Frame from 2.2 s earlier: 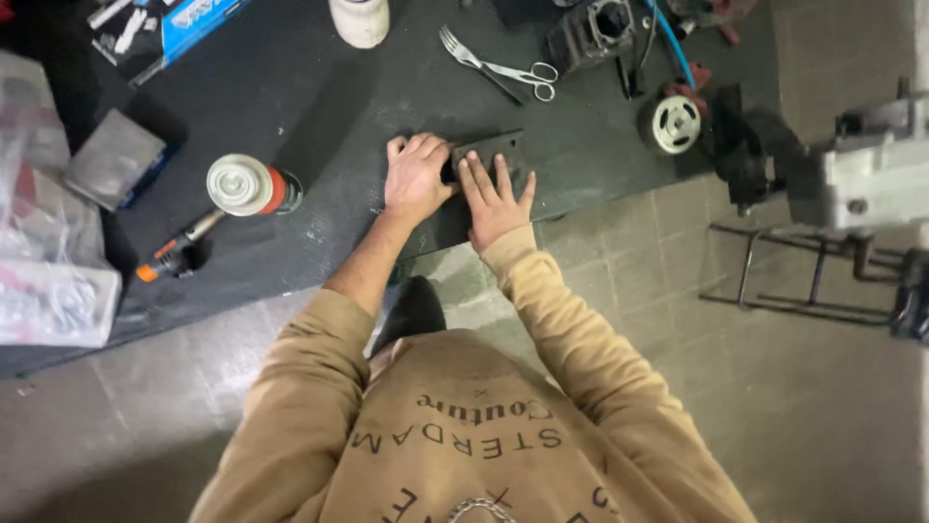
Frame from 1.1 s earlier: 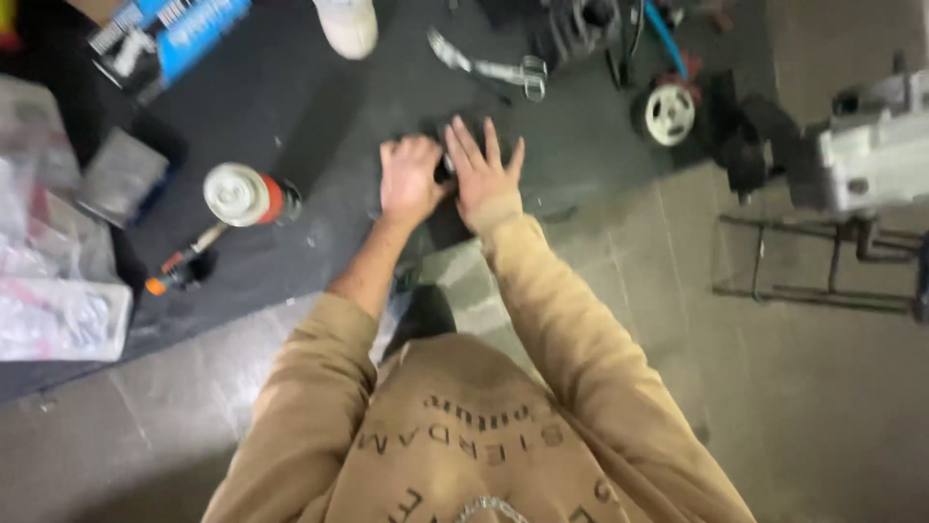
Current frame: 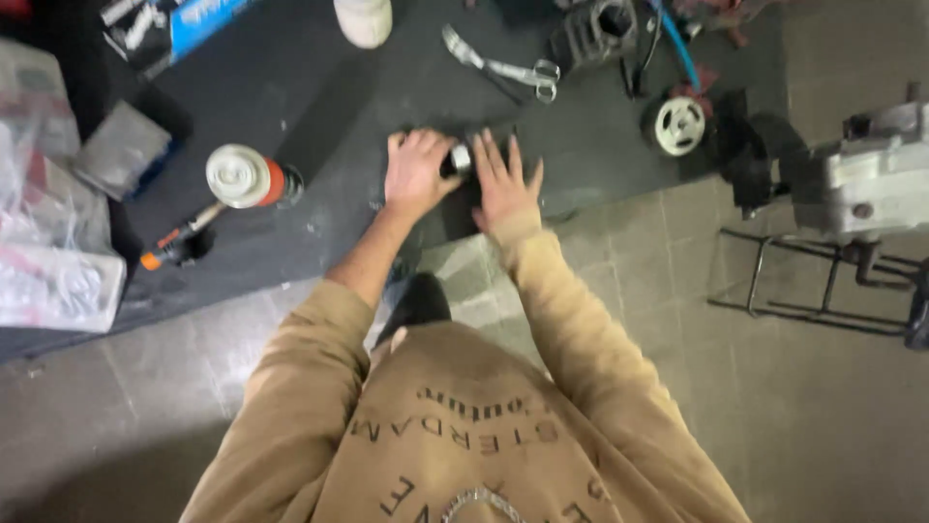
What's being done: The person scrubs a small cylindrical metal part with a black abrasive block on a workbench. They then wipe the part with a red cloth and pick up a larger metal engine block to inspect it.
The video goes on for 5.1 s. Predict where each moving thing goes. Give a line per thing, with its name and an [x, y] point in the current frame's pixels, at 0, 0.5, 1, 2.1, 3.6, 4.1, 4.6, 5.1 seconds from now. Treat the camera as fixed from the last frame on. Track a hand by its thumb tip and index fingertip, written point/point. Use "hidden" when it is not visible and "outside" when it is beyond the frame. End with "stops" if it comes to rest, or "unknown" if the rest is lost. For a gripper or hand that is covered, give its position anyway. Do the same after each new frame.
black abrasive block: [502, 163] [494, 148] [485, 138] [498, 159] [507, 164] [490, 170] [483, 161] [477, 161]
right hand: [475, 216]/[479, 140] [469, 223]/[465, 146] [449, 203]/[454, 130] [469, 220]/[470, 145] [496, 171]/[511, 150] [477, 209]/[474, 145] [473, 211]/[469, 139] [466, 197]/[470, 137]

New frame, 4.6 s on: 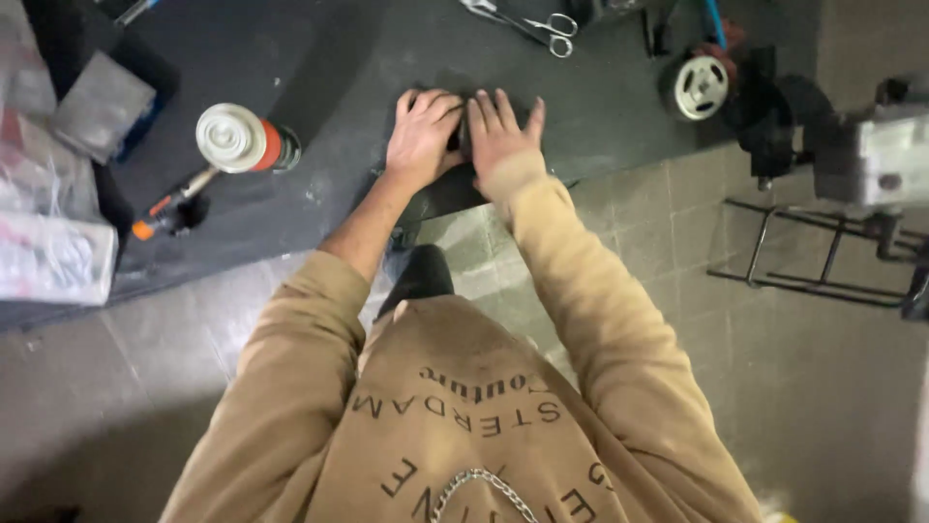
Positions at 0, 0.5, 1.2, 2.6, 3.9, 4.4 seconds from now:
black abrasive block: [491, 125] [483, 124] [500, 123] [486, 136] [496, 83] [496, 131]
small silver cylindrical piston: hidden hidden [467, 130] [442, 125] [469, 95] [460, 91]
left hand: [462, 158]/[465, 110] [459, 159]/[462, 108] [466, 155]/[466, 105] [452, 139]/[445, 104] [480, 131]/[462, 74] [463, 147]/[477, 44]
right hand: [479, 178]/[475, 101] [472, 164]/[476, 98] [486, 173]/[485, 92] [446, 192]/[473, 114] [469, 67]/[464, 13] [510, 79]/[474, 49]

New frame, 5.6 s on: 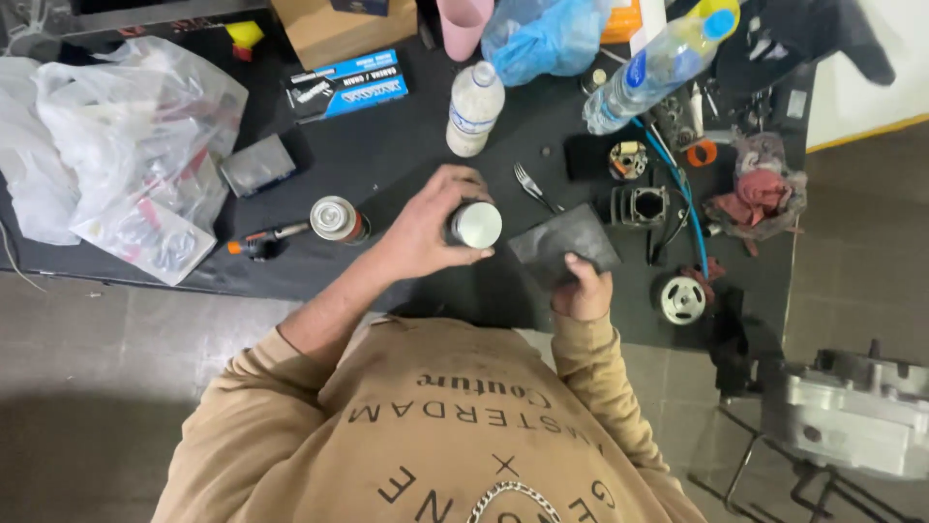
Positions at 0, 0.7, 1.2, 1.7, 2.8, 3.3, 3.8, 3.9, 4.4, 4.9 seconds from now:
black abrasive block: [563, 247] [471, 241] [485, 228] [506, 260] [495, 243] [498, 227] [504, 233] [490, 233] [503, 224] [505, 231]
left hand: [485, 253]/[484, 198] [478, 230]/[477, 192] [484, 227]/[478, 191] [499, 271]/[509, 241] [507, 256]/[516, 227] [500, 259]/[509, 238] [499, 263]/[494, 247] [506, 251]/[512, 220] [500, 262]/[494, 247] [501, 261]/[500, 237]
right hand: [573, 258]/[573, 231] [431, 307]/[466, 204] [444, 287]/[502, 180] [476, 273]/[519, 233] [463, 265]/[507, 221] [469, 245]/[509, 207] [482, 237]/[519, 207] [460, 256]/[501, 212] [480, 235]/[517, 202] [488, 238]/[520, 210]

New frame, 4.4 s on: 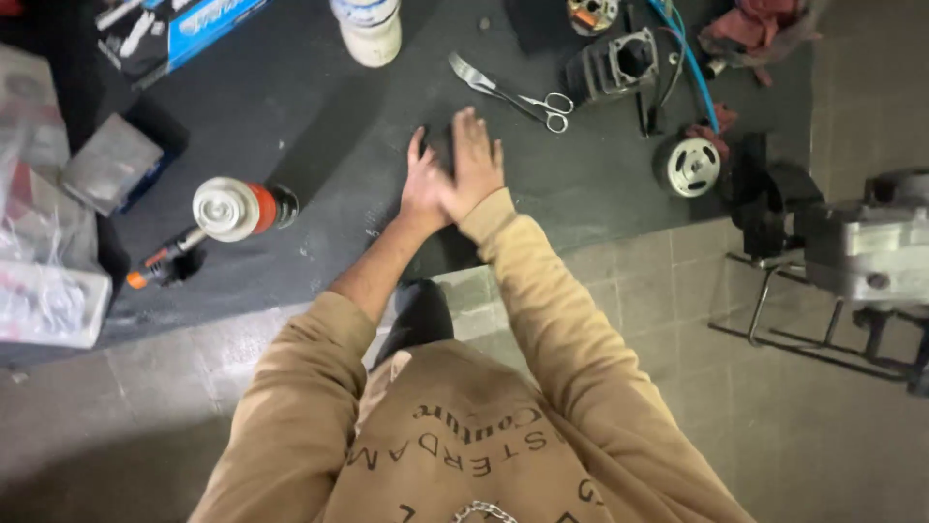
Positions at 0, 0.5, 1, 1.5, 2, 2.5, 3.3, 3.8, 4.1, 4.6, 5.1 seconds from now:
black abrasive block: [456, 148] [461, 157] [466, 172] [467, 176] [471, 183] [459, 166] [463, 151] [460, 142] [459, 142] [470, 145] [485, 233]
left hand: [468, 194]/[455, 178] [468, 193]/[459, 163] [461, 184]/[457, 156] [460, 171]/[463, 145] [459, 174]/[458, 158] [474, 190]/[470, 144] [472, 186]/[468, 162] [463, 192]/[453, 169] [470, 194]/[463, 175] [472, 187]/[463, 158] [470, 189]/[473, 172]
right hand: [432, 171]/[464, 114] [442, 172]/[472, 123] [438, 199]/[473, 139] [439, 208]/[472, 141] [441, 211]/[476, 148] [427, 196]/[460, 128] [438, 176]/[470, 119] [436, 156]/[473, 104] [437, 159]/[469, 104] [442, 165]/[478, 107] [475, 269]/[486, 188]

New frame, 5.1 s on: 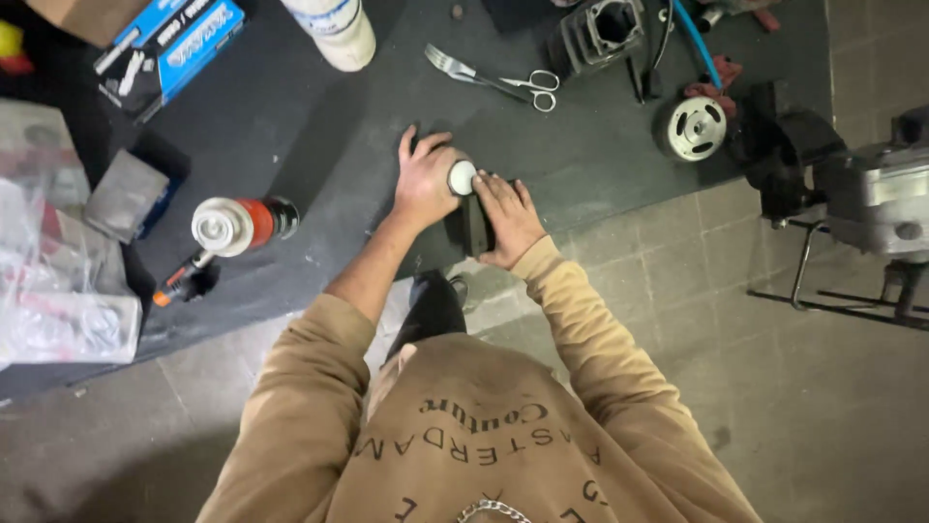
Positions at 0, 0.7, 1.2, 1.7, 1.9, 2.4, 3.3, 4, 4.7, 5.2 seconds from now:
black abrasive block: [483, 222] [502, 199] [472, 177] [460, 201] [452, 180] [468, 187] [462, 203] [466, 202] [469, 201] [474, 199]
left hand: [465, 181]/[465, 163] [466, 209]/[465, 178] [463, 192]/[460, 158] [470, 196]/[467, 159] [453, 179]/[454, 150] [449, 174]/[447, 160] [464, 196]/[456, 162] [465, 192]/[460, 156] [463, 190]/[460, 160] [459, 181]/[459, 164]
right hand: [479, 260]/[479, 177] [489, 217]/[510, 165] [442, 200]/[478, 140] [433, 239]/[464, 164] [427, 212]/[454, 146] [440, 218]/[481, 154] [440, 246]/[469, 168] [435, 244]/[473, 168] [445, 242]/[480, 169] [449, 234]/[483, 170]

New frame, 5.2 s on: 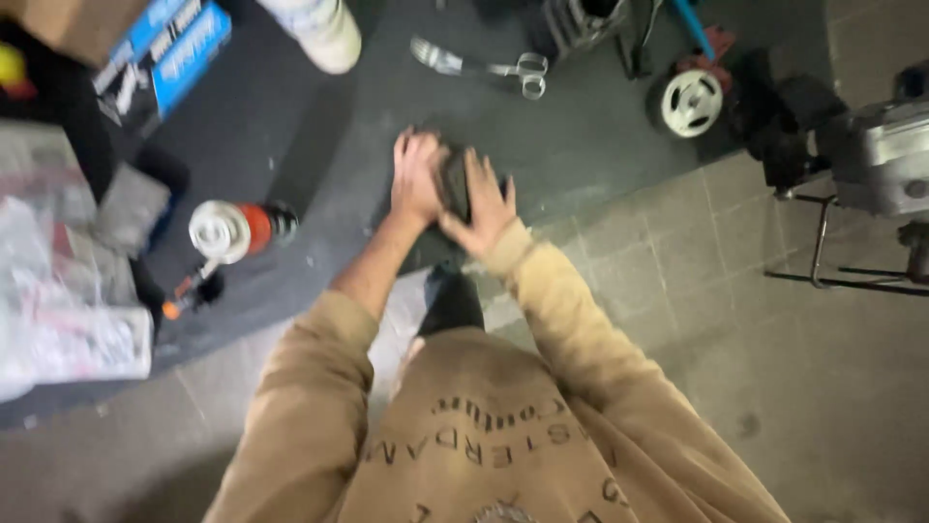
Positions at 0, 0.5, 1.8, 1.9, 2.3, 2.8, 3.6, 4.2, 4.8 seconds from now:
black abrasive block: [463, 186] [457, 175] [450, 188] [434, 157] [439, 165] [451, 150] [458, 169] [439, 161] [448, 157]
left hand: [448, 169]/[447, 152] [452, 176]/[441, 145] [451, 167]/[447, 143] [453, 172]/[444, 135] [452, 168]/[449, 135] [448, 166]/[435, 136] [450, 173]/[442, 137] [457, 171]/[450, 133] [447, 166]/[428, 125]
right hand: [440, 222]/[471, 156] [426, 211]/[464, 139] [425, 235]/[453, 157] [409, 194]/[433, 122] [417, 204]/[445, 131] [430, 175]/[461, 119] [427, 212]/[470, 138] [416, 203]/[451, 127] [426, 205]/[465, 134]

